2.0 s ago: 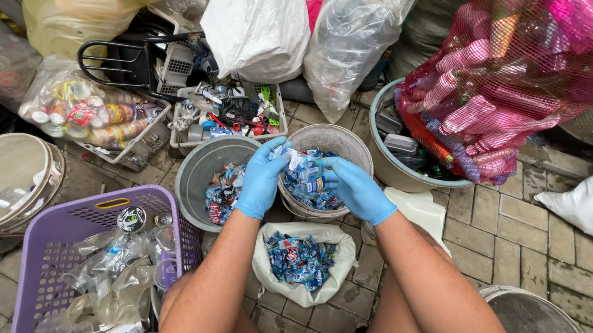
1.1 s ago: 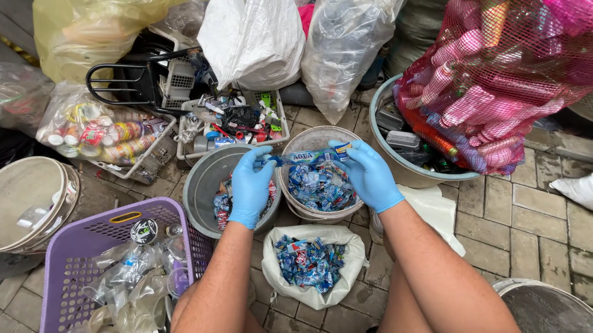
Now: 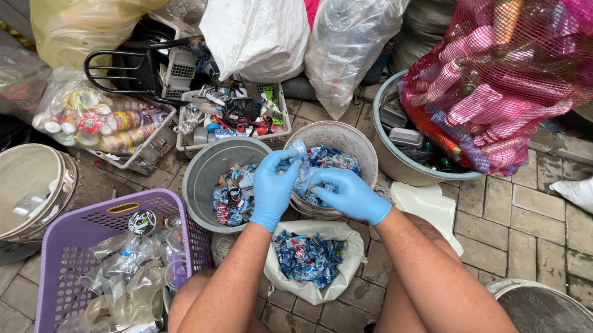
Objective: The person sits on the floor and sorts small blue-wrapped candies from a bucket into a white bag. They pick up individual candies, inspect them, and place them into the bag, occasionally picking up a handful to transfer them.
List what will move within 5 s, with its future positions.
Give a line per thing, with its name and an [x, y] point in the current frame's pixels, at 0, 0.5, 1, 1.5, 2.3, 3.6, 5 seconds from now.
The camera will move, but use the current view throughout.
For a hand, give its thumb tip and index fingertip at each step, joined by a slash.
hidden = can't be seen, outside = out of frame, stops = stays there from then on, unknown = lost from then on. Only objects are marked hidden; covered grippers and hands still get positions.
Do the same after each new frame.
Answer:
blue Aqua plastic wrapper: [302, 168] [313, 171] [313, 168] [327, 164] [323, 156] [320, 167] [315, 167]
left hand: [299, 159]/[297, 151] [308, 174]/[304, 142] [309, 178]/[309, 145] [315, 170]/[319, 161] [318, 173]/[300, 144] [320, 178]/[321, 159] [320, 170]/[312, 167]
right hand: [313, 188]/[308, 190] [319, 171]/[320, 165] [319, 167]/[324, 163] [333, 151]/[340, 137] [340, 148]/[346, 137] [316, 174]/[324, 143] [314, 168]/[316, 162]

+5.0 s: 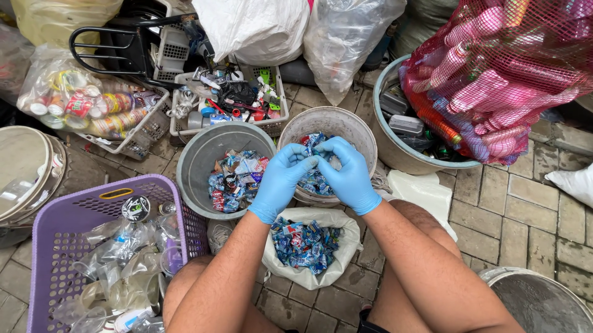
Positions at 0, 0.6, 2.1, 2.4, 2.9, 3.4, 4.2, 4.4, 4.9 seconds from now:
blue Aqua plastic wrapper: hidden hidden hidden hidden hidden hidden [317, 132] [331, 139] [339, 132]
left hand: [320, 157]/[312, 154] [311, 155]/[310, 152] [304, 202]/[306, 201] [294, 189]/[287, 190] [315, 206]/[309, 208] [325, 239]/[313, 233] [320, 150]/[308, 132] [326, 149]/[324, 141] [342, 148]/[331, 156]
right hand: [314, 155]/[316, 149] [312, 156]/[313, 143] [270, 266]/[279, 265] [286, 251]/[297, 248] [317, 153]/[316, 147] [301, 165]/[292, 158] [328, 137]/[324, 131] [337, 140]/[333, 133] [347, 134]/[347, 126]

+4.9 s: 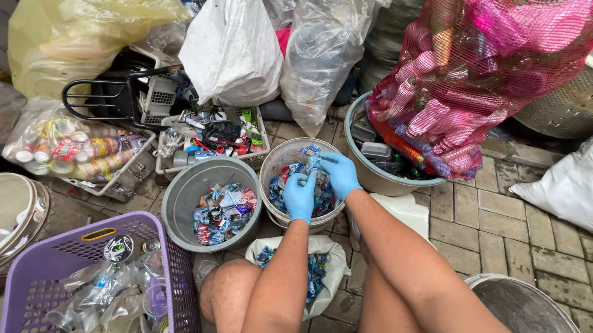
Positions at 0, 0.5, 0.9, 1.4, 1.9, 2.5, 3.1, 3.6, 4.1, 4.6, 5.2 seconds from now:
blue Aqua plastic wrapper: [312, 159] [310, 164] [312, 161] [316, 166] [295, 171] [286, 172] [277, 162] [285, 163] [288, 167] [294, 161] [285, 160]
left hand: [316, 174]/[307, 181] [303, 172]/[301, 169] [297, 178]/[297, 174] [288, 168]/[287, 166] [292, 157]/[293, 157] [280, 168]/[276, 166] [251, 161]/[252, 158] [247, 169]/[257, 161] [269, 169]/[262, 150] [286, 169]/[279, 156] [276, 166]/[270, 155]
right hand: [320, 161]/[320, 153] [311, 162]/[316, 156] [315, 158]/[321, 152] [319, 167]/[319, 152] [312, 176]/[315, 160] [302, 184]/[306, 166] [309, 160]/[307, 151] [313, 162]/[319, 152] [303, 165]/[309, 156] [291, 170]/[293, 162] [294, 166]/[296, 158]

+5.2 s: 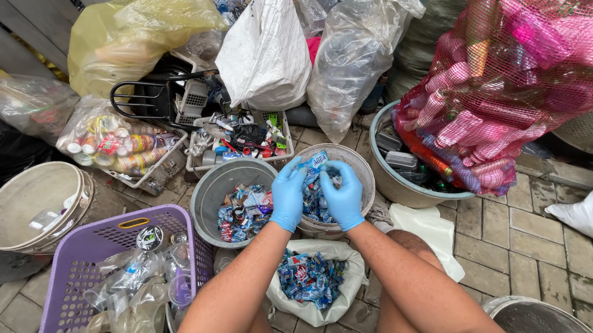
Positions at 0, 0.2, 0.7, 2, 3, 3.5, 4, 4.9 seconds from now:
blue Aqua plastic wrapper: [314, 165] [317, 162] [323, 169] [326, 169] [315, 168] [309, 164] [316, 164] [317, 167]
left hand: [305, 170]/[300, 159] [304, 168]/[298, 153] [318, 173]/[309, 159] [317, 169]/[317, 170] [315, 163]/[317, 172] [311, 161]/[315, 167] [313, 164]/[318, 169] [317, 170]/[317, 169]
right hand: [324, 171]/[326, 163] [331, 162]/[342, 157] [329, 164]/[335, 152] [337, 159]/[343, 155] [317, 172]/[318, 164] [310, 179]/[310, 165] [319, 168]/[320, 159] [319, 172]/[321, 165]

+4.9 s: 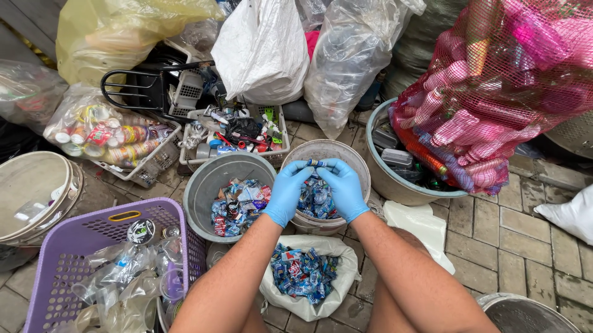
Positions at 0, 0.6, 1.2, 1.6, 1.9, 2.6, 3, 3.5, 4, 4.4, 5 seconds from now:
blue Aqua plastic wrapper: [314, 164] [312, 171] [315, 172] [318, 167] [315, 167] [315, 168] [317, 168] [319, 167] [316, 169] [317, 171] [305, 207]
left hand: [314, 166]/[314, 165] [306, 171]/[314, 165] [308, 173]/[320, 169] [318, 170]/[316, 164] [313, 170]/[314, 167] [310, 170]/[316, 165] [307, 167]/[315, 163] [315, 170]/[319, 164] [315, 172]/[317, 168] [315, 173]/[317, 170] [285, 177]/[286, 170]
right hand: [316, 168]/[318, 161] [316, 167]/[312, 165] [320, 167]/[317, 165] [322, 164]/[320, 162] [318, 168]/[316, 161] [320, 168]/[318, 164] [325, 167]/[320, 163] [318, 170]/[320, 158] [316, 171]/[316, 166] [319, 172]/[319, 169] [310, 204]/[310, 204]

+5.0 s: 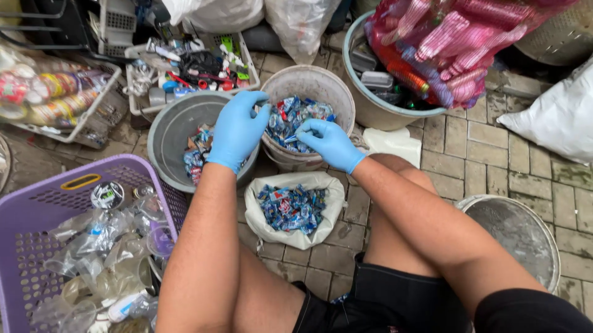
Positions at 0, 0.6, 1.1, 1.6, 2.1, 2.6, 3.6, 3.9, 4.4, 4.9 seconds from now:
blue and clear plastic wrapper: hidden hidden hidden hidden hidden hidden [307, 105] [312, 99] [310, 87] [293, 90]
left hand: [267, 106]/[266, 97] [265, 156]/[257, 152] [274, 153]/[273, 149] [267, 153]/[263, 149] [275, 159]/[275, 148] [287, 158]/[285, 151] [296, 107]/[297, 104] [301, 111]/[295, 96] [307, 89]/[305, 89] [291, 91]/[294, 89]
right hand: [298, 134]/[298, 135] [270, 209]/[275, 211] [257, 212]/[256, 213] [264, 210]/[265, 210] [307, 118]/[302, 116] [292, 125]/[292, 123] [314, 95]/[312, 93] [325, 85]/[324, 81] [311, 87]/[310, 72] [293, 93]/[292, 88]

